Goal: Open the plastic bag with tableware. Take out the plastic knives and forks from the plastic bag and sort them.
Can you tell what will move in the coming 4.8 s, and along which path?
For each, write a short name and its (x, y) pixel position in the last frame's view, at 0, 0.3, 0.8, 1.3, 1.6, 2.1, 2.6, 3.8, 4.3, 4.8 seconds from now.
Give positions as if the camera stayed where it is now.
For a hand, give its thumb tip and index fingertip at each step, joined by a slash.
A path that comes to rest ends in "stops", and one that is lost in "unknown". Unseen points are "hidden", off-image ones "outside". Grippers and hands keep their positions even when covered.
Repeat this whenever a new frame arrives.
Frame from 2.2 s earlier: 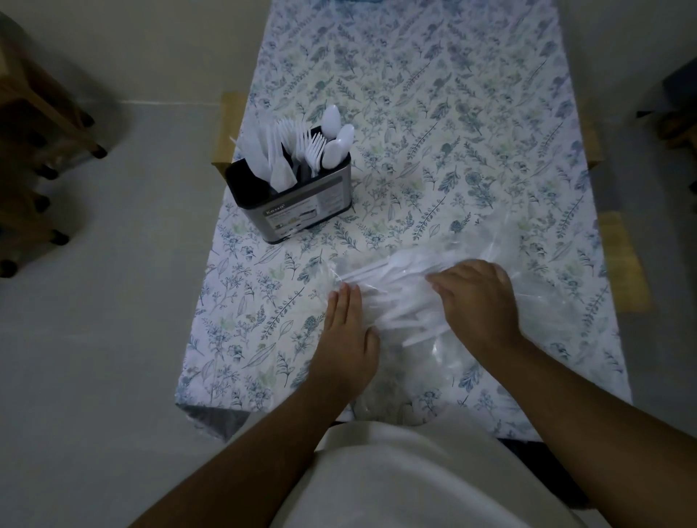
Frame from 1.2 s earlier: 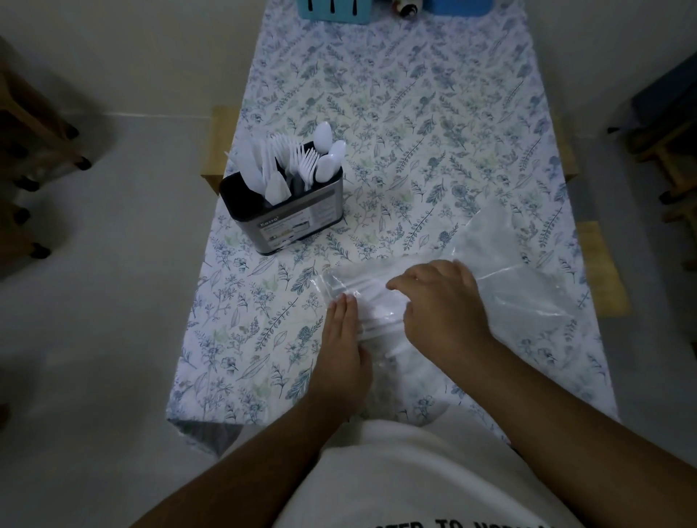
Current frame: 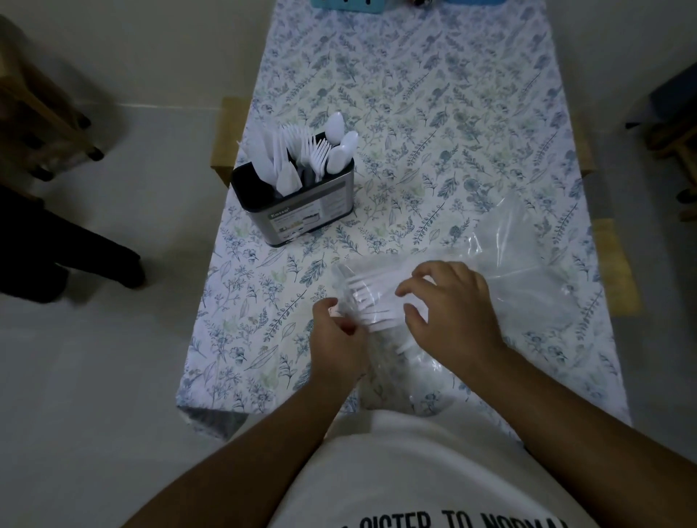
clear plastic bag: (474, 288) (472, 286) (472, 292) (473, 285) (472, 280) (477, 281) (475, 284) (476, 278) (491, 281) (497, 281)
bunch of mixed white plastic cutlery: (387, 294) (396, 289) (396, 289) (411, 281) (416, 279) (417, 280) (412, 284) (325, 319) (310, 301) (311, 284)
left hand: (362, 327)/(340, 303) (379, 320)/(362, 312) (388, 323)/(367, 282) (419, 309)/(384, 276) (419, 304)/(397, 280) (404, 302)/(397, 298) (412, 308)/(396, 310) (318, 350)/(307, 347) (308, 327)/(290, 326) (349, 332)/(338, 298)
right hand: (411, 310)/(403, 294) (378, 344)/(393, 328) (416, 297)/(398, 295) (425, 282)/(410, 267) (431, 278)/(414, 260) (429, 274)/(412, 254) (420, 276)/(404, 255) (375, 305)/(358, 262) (394, 306)/(379, 256) (409, 303)/(394, 258)

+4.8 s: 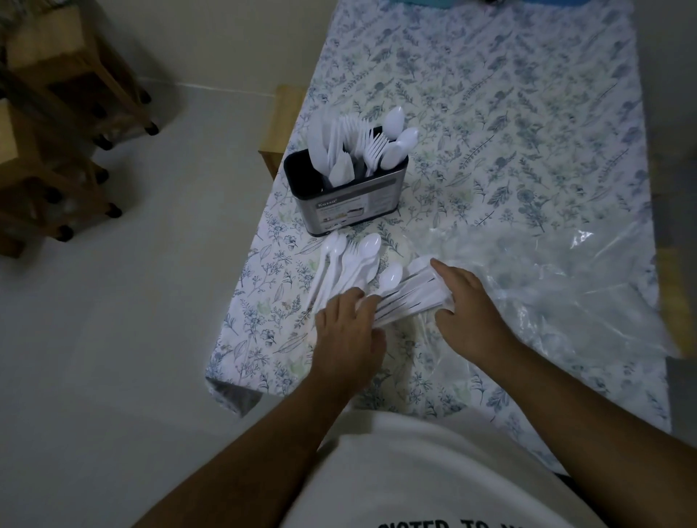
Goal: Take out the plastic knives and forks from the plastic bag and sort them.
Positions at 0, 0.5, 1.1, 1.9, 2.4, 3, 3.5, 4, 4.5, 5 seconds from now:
clear plastic bag: (544, 299) (548, 298) (551, 298) (548, 298) (544, 301) (552, 303) (509, 334) (532, 325) (586, 307) (521, 302)
bunch of mixed white plastic cutlery: (354, 278) (360, 278) (366, 277) (366, 264) (363, 273) stops
left hand: (380, 330)/(372, 295) (406, 325)/(392, 291) (393, 322)/(378, 304) (391, 306)/(383, 287) (389, 315)/(393, 299) (387, 320)/(382, 324) (389, 302)/(365, 278) (407, 321)/(406, 281) (418, 322)/(416, 280) (410, 304)/(390, 287)
right hand: (445, 309)/(435, 261) (460, 316)/(437, 271) (456, 301)/(455, 258) (445, 310)/(439, 271) (447, 310)/(441, 272) (451, 308)/(446, 268) (452, 304)/(442, 274) (486, 309)/(473, 291) (476, 286)/(455, 268) (415, 328)/(434, 306)

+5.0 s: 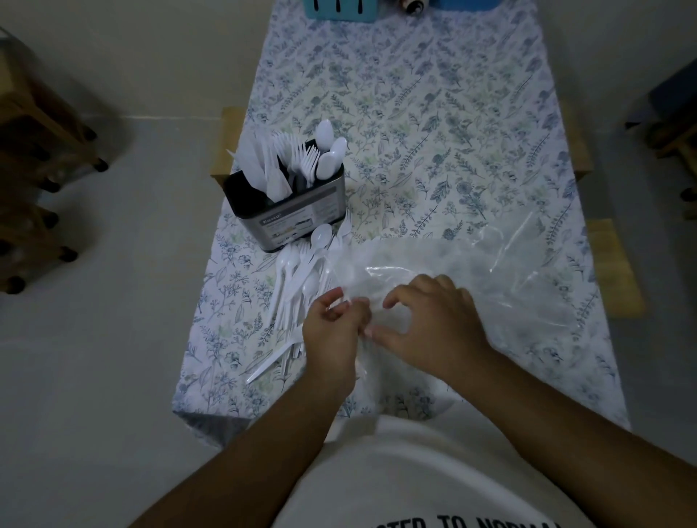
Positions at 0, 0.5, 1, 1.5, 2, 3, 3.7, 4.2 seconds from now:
clear plastic bag: (463, 288) (471, 289) (473, 290) (488, 257) (468, 270) (467, 260) stops
bunch of white plastic knives: hidden hidden hidden hidden hidden (400, 297) (398, 301) (415, 307)
left hand: (365, 305)/(345, 292) (370, 323)/(363, 306) (366, 322)/(361, 312) (321, 348)/(319, 366) (343, 336)/(336, 353) (350, 382)/(344, 375) (355, 311)/(350, 310) (358, 301)/(346, 299)
right hand: (369, 328)/(387, 304) (402, 306)/(398, 304) (404, 311)/(400, 295) (393, 295)/(397, 276) (397, 347)/(388, 310) (401, 312)/(386, 313) (389, 281)/(379, 292) (402, 315)/(392, 311)

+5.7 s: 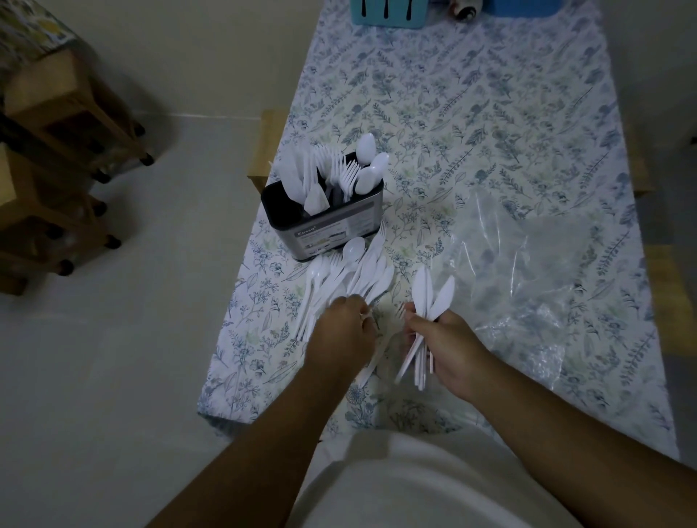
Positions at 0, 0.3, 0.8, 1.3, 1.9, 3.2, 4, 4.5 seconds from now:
bunch of white plastic knives: (425, 324) (429, 327) (427, 332) (434, 330) (410, 285) (436, 311) (427, 325) (437, 331)
left hand: (371, 314)/(365, 312) (370, 312)/(361, 312) (382, 326)/(375, 338) (385, 343)/(382, 348) (363, 304)/(385, 305) (361, 295)/(357, 290) (365, 320)/(356, 300) (368, 323)/(360, 320)
right hand: (405, 314)/(401, 313) (412, 324)/(407, 317) (405, 319)/(404, 316) (406, 310)/(410, 311) (392, 275)/(391, 292) (409, 305)/(407, 301) (401, 304)/(405, 324) (404, 321)/(407, 325)

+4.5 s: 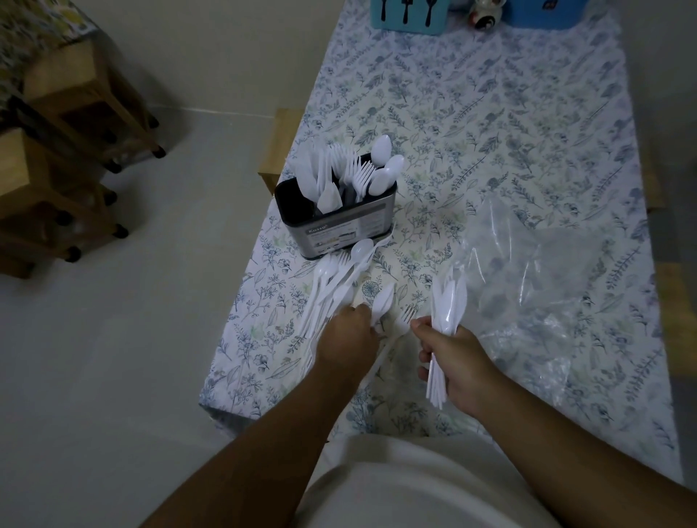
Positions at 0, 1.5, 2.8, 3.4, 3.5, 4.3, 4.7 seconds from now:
bunch of mixed white plastic cutlery: (335, 288) (335, 288) (335, 288) (335, 288) (350, 293) (360, 296) (354, 292)
bunch of white plastic knives: (443, 335) (424, 331) (417, 332) (422, 329) (426, 329) (433, 340) (424, 338)
white plastic fork: hidden (328, 343) (295, 317) stops
left hand: (374, 324)/(366, 321) (327, 350)/(331, 333) (367, 355)/(362, 348) (372, 336)/(372, 321) (375, 336)/(363, 305) (366, 350)/(355, 331) (377, 340)/(376, 329)
right hand: (410, 324)/(413, 328) (395, 324)/(396, 322) (388, 319)/(385, 322) (399, 317)/(392, 318) (404, 321)/(398, 321) (402, 332)/(404, 331) (401, 324)/(392, 326)

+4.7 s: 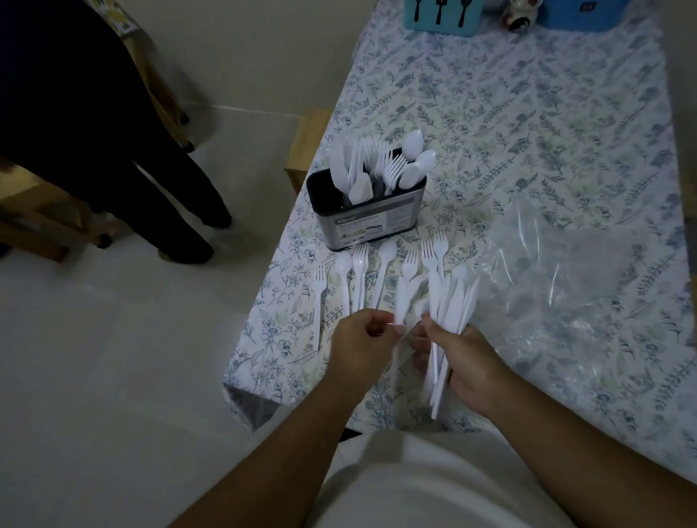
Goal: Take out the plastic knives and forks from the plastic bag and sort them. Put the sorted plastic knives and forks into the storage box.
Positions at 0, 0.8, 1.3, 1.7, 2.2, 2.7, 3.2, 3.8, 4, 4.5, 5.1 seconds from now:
bunch of mixed white plastic cutlery: (379, 283) (380, 292) (374, 289) (376, 277) (373, 296) stops
bunch of white plastic knives: (446, 332) (482, 345) (475, 331) (468, 318) (438, 244) (420, 247) (393, 249) (317, 140) (319, 145) (321, 177) (319, 185)
left hand: (400, 331)/(399, 320) (407, 351)/(404, 306) (398, 351)/(404, 324) (395, 321)/(374, 286) (379, 262)/(421, 256) (417, 266)/(427, 289) (384, 264)/(392, 245) (311, 165)/(312, 138) (313, 166)/(314, 143) (312, 195)/(320, 183) (307, 224)/(305, 206)
right hand: (424, 317)/(415, 318) (466, 323)/(458, 335) (452, 308)/(450, 327) (433, 308)/(445, 316) (400, 247)/(403, 252) (436, 232)/(408, 262) (393, 248)/(377, 258) (317, 155)/(311, 147) (317, 155)/(314, 148) (326, 186)/(326, 155) (343, 219)/(341, 216)

